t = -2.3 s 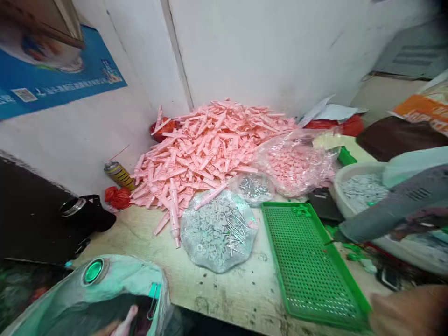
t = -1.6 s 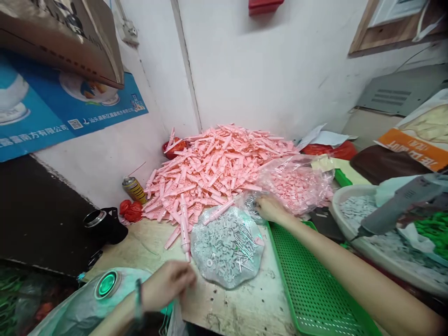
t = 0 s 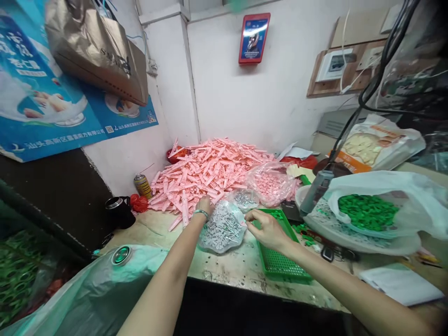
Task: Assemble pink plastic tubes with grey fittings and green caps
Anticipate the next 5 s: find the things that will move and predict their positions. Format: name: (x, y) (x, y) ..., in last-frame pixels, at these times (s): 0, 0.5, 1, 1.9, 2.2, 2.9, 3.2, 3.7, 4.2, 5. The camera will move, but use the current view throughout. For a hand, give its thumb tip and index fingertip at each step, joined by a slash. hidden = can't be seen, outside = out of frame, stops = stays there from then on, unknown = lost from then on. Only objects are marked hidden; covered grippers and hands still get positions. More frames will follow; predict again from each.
pink plastic tube half: (216, 200) (223, 201) (233, 221) (227, 212) (232, 217) (225, 214) (223, 217) (225, 215) (227, 215) (230, 222)
left hand: (215, 204)/(211, 200) (213, 200)/(213, 199) (236, 225)/(242, 236) (231, 220)/(235, 232) (228, 221)/(233, 231) (229, 221)/(231, 227) (227, 224)/(228, 231) (225, 220)/(227, 228) (229, 221)/(233, 228) (233, 230)/(229, 227)
right hand: (250, 221)/(248, 224) (243, 215)/(240, 218) (244, 236)/(243, 241) (234, 228)/(232, 232) (232, 215)/(231, 217) (235, 230)/(231, 235) (236, 243)/(227, 240) (233, 219)/(230, 222) (233, 232)/(232, 233) (238, 222)/(233, 222)

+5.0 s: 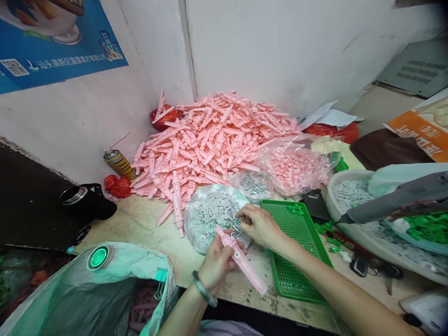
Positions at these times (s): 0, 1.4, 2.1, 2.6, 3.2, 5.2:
pink plastic tube half: (240, 259) (229, 250) (246, 239) (242, 236) (243, 230) hidden
pink plastic tube half: (177, 203) (204, 185) (248, 235) (244, 233) (246, 228) hidden
left hand: (239, 245)/(233, 232) (223, 236)/(218, 233) (244, 237)/(245, 230) (247, 227)/(242, 226) (229, 218)/(228, 218) unknown
right hand: (245, 223)/(237, 221) (225, 198)/(213, 185) (253, 244)/(245, 227) (251, 244)/(240, 230) (284, 179)/(279, 179) (272, 247)/(264, 247)

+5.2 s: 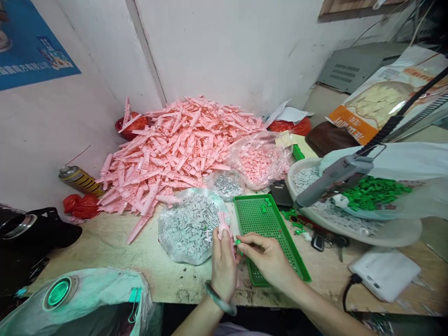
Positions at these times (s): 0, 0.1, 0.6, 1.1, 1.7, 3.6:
pink plastic tube half: hidden (228, 238) (242, 256) (255, 272) (267, 273) hidden
pink plastic tube half: hidden (227, 237) (242, 254) (257, 272) (268, 274) hidden
grey electric screwdriver: (333, 180) (333, 180) (333, 180) (337, 206) (342, 241) (310, 186)
small green cap: (237, 243) (239, 245) (251, 272) (269, 267) hidden hidden
right hand: (237, 244)/(233, 245) (236, 247)/(232, 249) (246, 233)/(237, 229) unknown

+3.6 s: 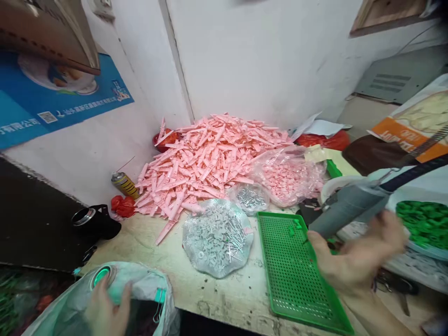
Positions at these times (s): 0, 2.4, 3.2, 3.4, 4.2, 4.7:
pink plastic tube half: hidden (206, 174) (239, 258) (232, 259) (227, 257) (219, 261)
grey electric screwdriver: (349, 207) (368, 205) stops
right hand: (306, 230)/(345, 215) (250, 198)/(248, 201) (249, 262)/(242, 268) (237, 259)/(235, 268) (234, 264)/(227, 263) (221, 232)/(219, 236)

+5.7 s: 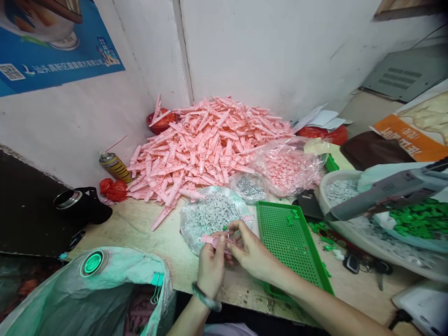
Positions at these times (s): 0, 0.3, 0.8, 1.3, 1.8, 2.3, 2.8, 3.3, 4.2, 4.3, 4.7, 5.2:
pink plastic tube half: (225, 245) (228, 254) (234, 263) (235, 266) (238, 257) (241, 245) (242, 242) (240, 243) (243, 246) (242, 245) (245, 242) (240, 237)
pink plastic tube half: hidden hidden hidden hidden (220, 170) (245, 239) (243, 239) (240, 240) (243, 244) (242, 243) (245, 239) (240, 235)
left hand: (228, 235)/(229, 236) (223, 233)/(223, 236) (236, 249)/(229, 236) (238, 248)/(236, 234) (231, 240)/(226, 236) (237, 231)/(233, 228) (235, 234)/(234, 230) (236, 236)/(238, 232) (242, 234)/(244, 236) (240, 234)/(242, 235) (236, 231)/(231, 225) (228, 231)/(227, 222)
right hand: (231, 242)/(226, 234) (230, 220)/(229, 225) (236, 216)/(233, 219) (229, 245)/(224, 250) (216, 178)/(212, 175) (267, 258)/(238, 243) (251, 244)/(243, 231) (247, 248)/(238, 236) (255, 260)/(241, 240) (255, 260)/(240, 241) (247, 249)/(253, 251) (245, 244)/(240, 235)

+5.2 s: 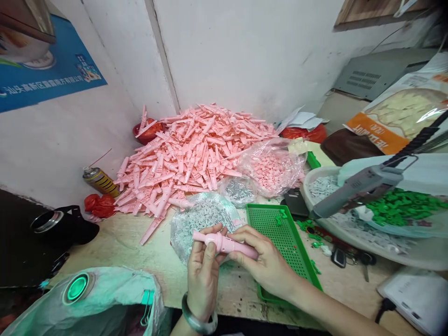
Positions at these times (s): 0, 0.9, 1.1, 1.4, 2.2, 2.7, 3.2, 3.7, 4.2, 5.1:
pink plastic tube half: (225, 245) (222, 303) (220, 282) (217, 255) (210, 232) (230, 242) (244, 251) (240, 254) (246, 261) (258, 276)
pink plastic tube half: (225, 243) (221, 299) (220, 280) (218, 253) (210, 230) (230, 241) (246, 250) (241, 253) (248, 261) (260, 276)
grey electric screwdriver: (355, 191) (355, 191) (355, 191) (355, 191) (355, 191) (355, 191) (355, 191) (355, 191) (355, 191) (384, 196)
small green cap: hidden hidden hidden hidden hidden hidden (279, 221) (247, 245) (251, 249) (272, 273)
small pink plastic insert: hidden hidden hidden hidden (243, 210) (262, 254) hidden hidden hidden hidden
left hand: (213, 241)/(213, 230) (235, 265)/(226, 266) unknown
right hand: (231, 251)/(226, 243) (233, 295)/(238, 298) (235, 274)/(228, 268) (222, 274)/(230, 285) (247, 212)/(239, 203) (262, 253)/(244, 242) (275, 223)/(270, 220) (251, 249)/(244, 242) (250, 251)/(247, 254) (376, 219)/(373, 198)

